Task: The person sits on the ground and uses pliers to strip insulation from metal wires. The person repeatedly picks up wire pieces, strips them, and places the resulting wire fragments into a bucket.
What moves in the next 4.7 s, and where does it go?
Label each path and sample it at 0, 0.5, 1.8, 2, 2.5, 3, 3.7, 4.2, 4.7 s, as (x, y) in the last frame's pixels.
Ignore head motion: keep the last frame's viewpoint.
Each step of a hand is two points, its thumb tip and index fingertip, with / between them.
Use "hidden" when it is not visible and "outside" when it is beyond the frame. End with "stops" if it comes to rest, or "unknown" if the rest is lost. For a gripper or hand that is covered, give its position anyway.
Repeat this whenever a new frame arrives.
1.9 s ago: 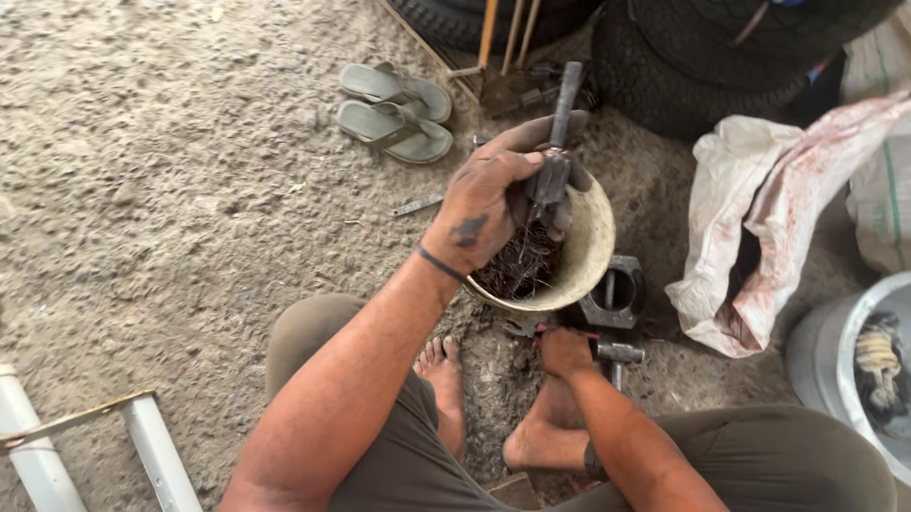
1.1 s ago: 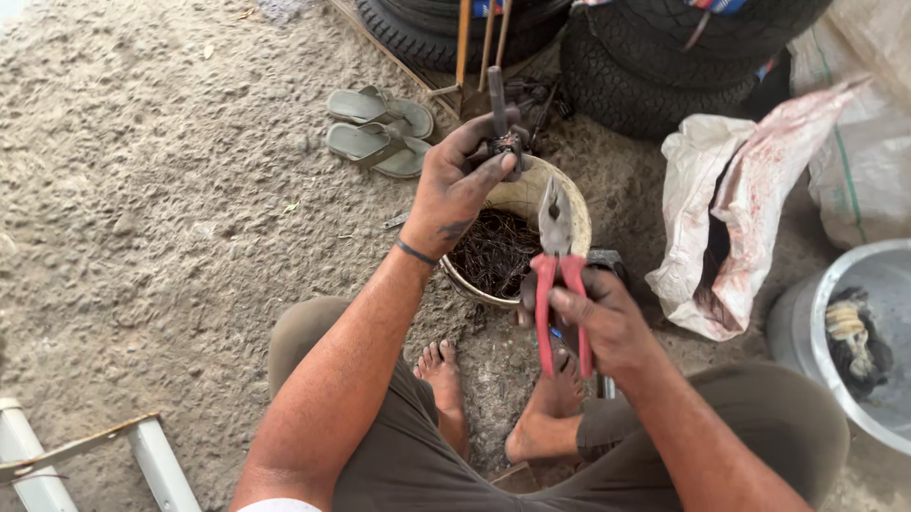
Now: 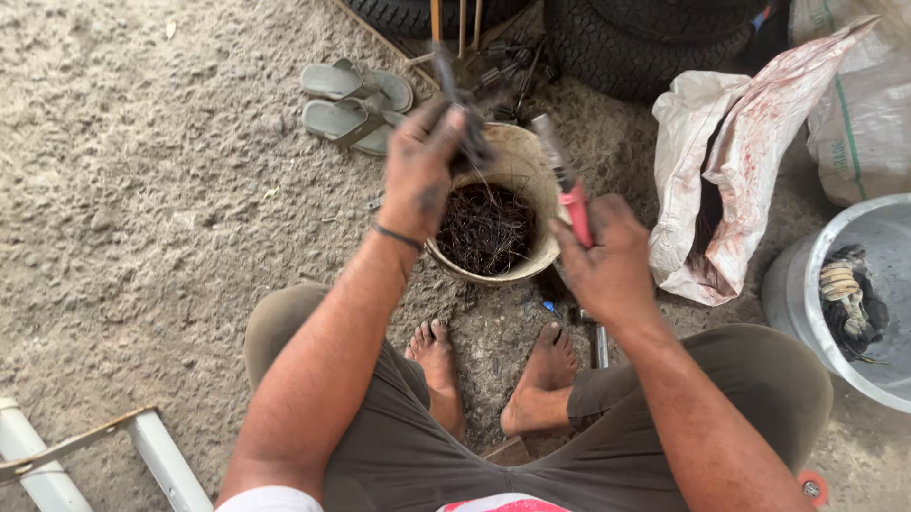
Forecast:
dark metal motor armature with shaft: (464, 125) (486, 140) (409, 109) (400, 114) (455, 120) (466, 157) (450, 170) (363, 154) (310, 120)
red-handled pliers: (569, 191) (561, 198) (494, 249) (499, 247) (498, 282) (558, 298) (544, 277) (520, 296) (487, 318)
thin copper wire strand: (485, 188) (501, 198) (442, 162) (450, 163) (463, 190) (520, 208) (477, 211) (449, 212) (426, 238)
left hand: (456, 114)/(469, 106) (485, 138)/(488, 107) (430, 88)/(405, 86) (429, 96)/(405, 97) (471, 128)/(459, 115) (486, 159)/(486, 153) (481, 164)/(474, 171) (374, 105)/(385, 141) (236, 61)/(284, 98)
right hand: (554, 226)/(575, 233) (543, 232)/(558, 217) (492, 284)/(510, 287) (497, 290)/(507, 288) (529, 294)/(511, 304) (581, 319)/(550, 328) (556, 308)/(539, 315) (550, 317)/(536, 318) (508, 357)/(495, 333)

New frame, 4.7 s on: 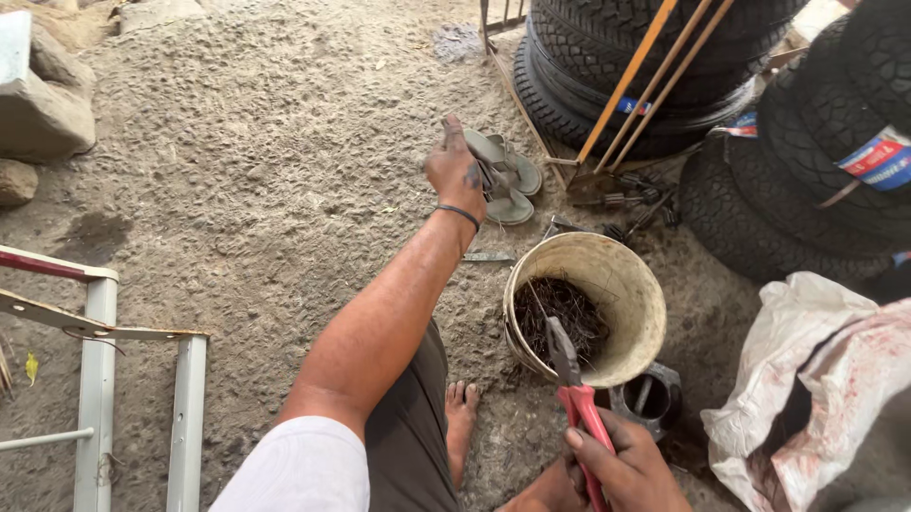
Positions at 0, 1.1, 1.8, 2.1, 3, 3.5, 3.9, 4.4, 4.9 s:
dark metal motor armature with shaft: (480, 171) (456, 145) (631, 293) (614, 271) (581, 253) (612, 285) (572, 228) (588, 230) (610, 252)
red-handled pliers: (574, 391) (548, 428) (577, 435) stops
thin copper wire strand: (537, 300) hidden (627, 338) (609, 325) (599, 315) (606, 318) (612, 321) (659, 318) (710, 314)
left hand: (450, 112)/(469, 149) (448, 112)/(467, 127) (657, 268)/(659, 264) (642, 248)/(641, 247) (589, 207)/(605, 232) (633, 241)/(629, 271) (561, 175)/(576, 201) (610, 210)/(594, 225) (613, 195)/(620, 235)
right hand: (573, 437)/(562, 411) (558, 452)/(573, 450) (616, 346)/(609, 340) (618, 346)/(608, 332) (613, 350)/(618, 372) (822, 325)/(781, 343) (719, 363)/(708, 396) (703, 429)/(681, 444) outside/(903, 428)

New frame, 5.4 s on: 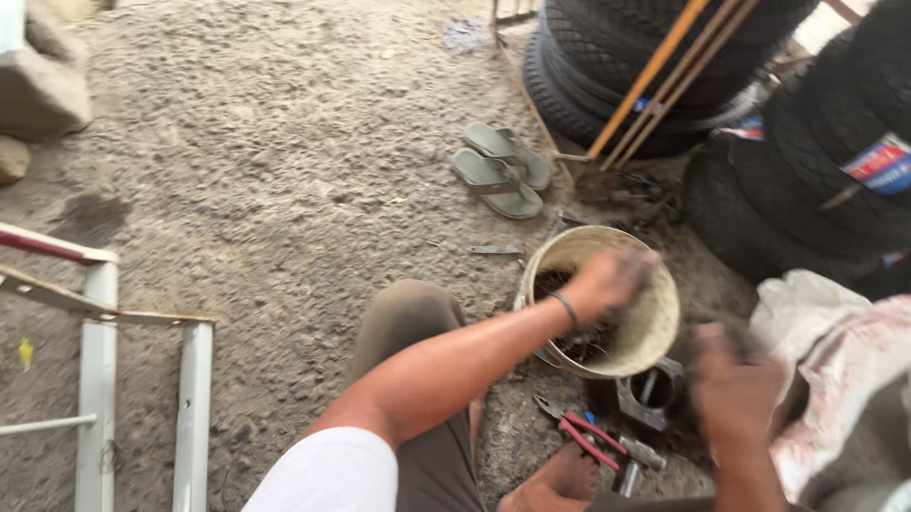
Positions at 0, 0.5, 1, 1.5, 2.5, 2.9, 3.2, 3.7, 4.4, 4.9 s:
dark metal motor armature with shaft: (626, 284) (670, 304) (627, 237) (647, 283) (578, 214) (581, 224) (572, 251) (527, 195) (556, 217) (576, 227)
thin copper wire strand: (676, 305) (647, 309) (621, 313) (699, 317) (574, 277) (644, 286) (707, 298) (725, 327) (623, 274) (591, 275)
left hand: (657, 252)/(648, 277) (705, 277)/(686, 300) (623, 190)/(633, 223) (680, 279)/(655, 273) (573, 156)/(591, 184) (587, 158)/(597, 190) (602, 179)/(600, 212) (509, 140)/(523, 159) (558, 163)/(566, 185) (577, 171)/(586, 197)
right hand: (713, 333)/(706, 326) (637, 346)/(629, 338) (630, 349)/(627, 347) (719, 332)/(714, 333) (651, 333)/(651, 332) (687, 329)/(680, 329) (733, 316)/(724, 317) (776, 342)/(765, 345) (624, 311)/(639, 305) (601, 294)/(613, 301)

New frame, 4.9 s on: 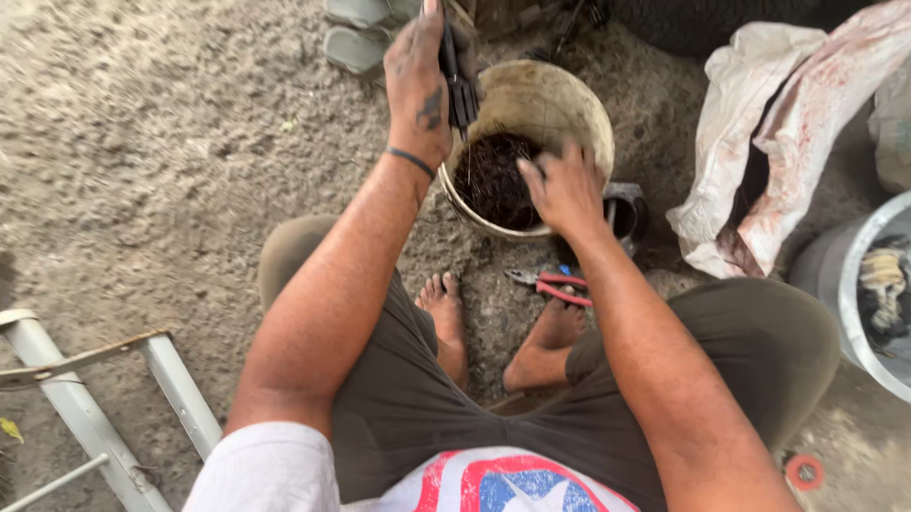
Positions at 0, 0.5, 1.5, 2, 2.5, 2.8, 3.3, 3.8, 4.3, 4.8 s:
dark metal motor armature with shaft: (458, 91) (456, 99) (485, 112) (507, 130) (522, 150) (553, 180) (564, 190) (569, 195) (486, 143) (490, 125)
thin copper wire strand: (505, 142) (519, 134) (499, 173) (529, 161) hidden hidden hidden hidden hidden hidden
left hand: (428, 12)/(456, 46) (426, 19)/(456, 48) (460, 39)/(473, 63) (513, 83)/(514, 88) (544, 88)/(551, 82) (568, 146)/(585, 142) (583, 219)/(598, 165) (576, 227)/(590, 198) (498, 98)/(493, 102) (523, 91)/(504, 104)
right hand: (530, 157)/(546, 160) (549, 174)/(564, 178) (524, 189)/(537, 156) (547, 163)/(551, 159) (585, 138)/(587, 144) (642, 117)/(643, 121) (585, 165)/(572, 167) (635, 140)/(627, 150) (597, 162)/(582, 193) (584, 168)/(572, 176)

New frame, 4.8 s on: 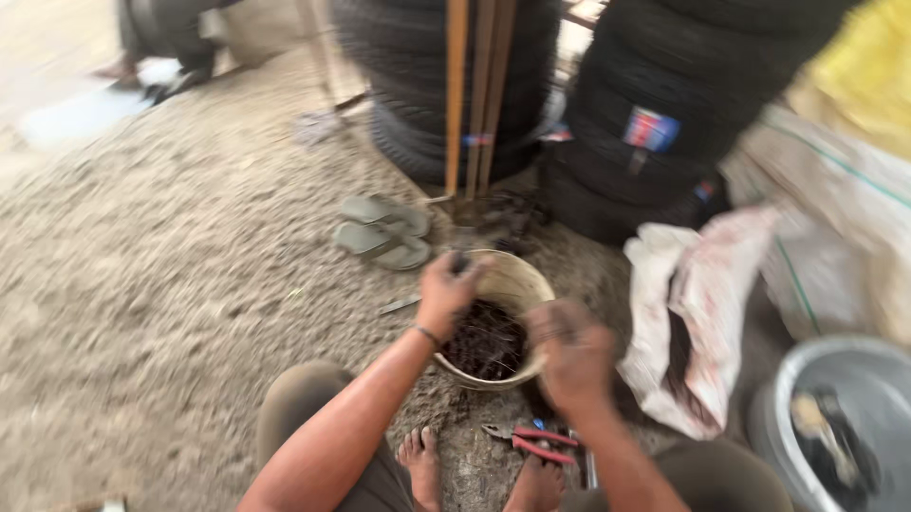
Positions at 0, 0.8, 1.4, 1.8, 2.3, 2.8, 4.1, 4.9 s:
dark metal motor armature with shaft: (460, 282) (498, 283) (424, 235) (419, 235) (414, 240) (424, 233) (443, 224) (457, 235)
left hand: (482, 256)/(470, 266) (526, 285)/(517, 278) (434, 217)/(434, 234) (437, 219)/(429, 238) (434, 224)/(424, 240) (447, 232)/(437, 224) (463, 215)/(456, 219) (474, 226)/(468, 238)
right hand: (530, 309)/(524, 316) (585, 278)/(588, 274) (512, 343)/(518, 343) (548, 320)/(545, 315) (567, 312)/(574, 278) (521, 330)/(572, 252) (563, 290)/(563, 282) (491, 363)/(516, 286)

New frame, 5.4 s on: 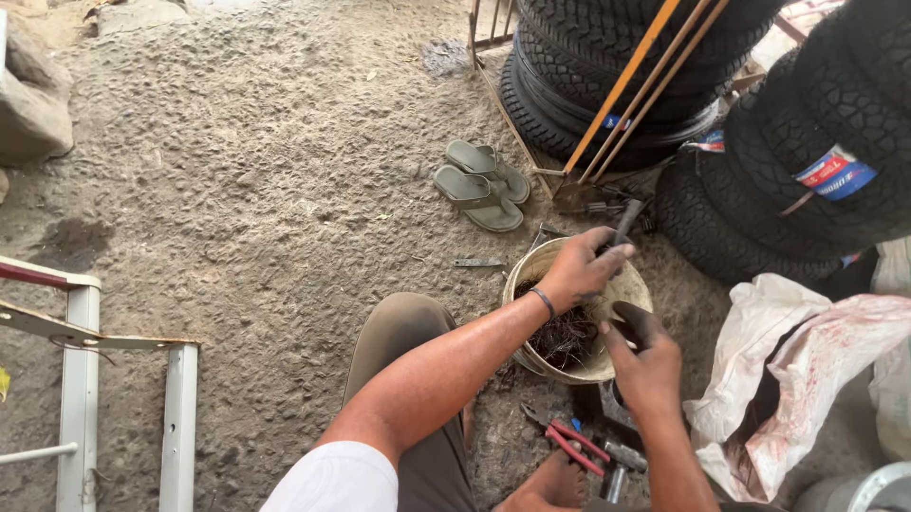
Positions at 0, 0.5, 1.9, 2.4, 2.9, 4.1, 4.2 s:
dark metal motor armature with shaft: (609, 253) (616, 271) (619, 278) (623, 295) (620, 298) (601, 236) (586, 231)
left hand: (628, 250)/(623, 253) (650, 289)/(635, 266) (637, 301)/(624, 273) (639, 267)/(638, 287) (640, 266)/(630, 281) (622, 246)/(610, 243) (616, 229)/(603, 231)
right hand: (611, 330)/(622, 309) (674, 319)/(675, 320) (626, 332)/(620, 327) (678, 321)/(680, 322) (677, 323)/(676, 328) (624, 300)/(635, 303) (577, 349)/(584, 340)

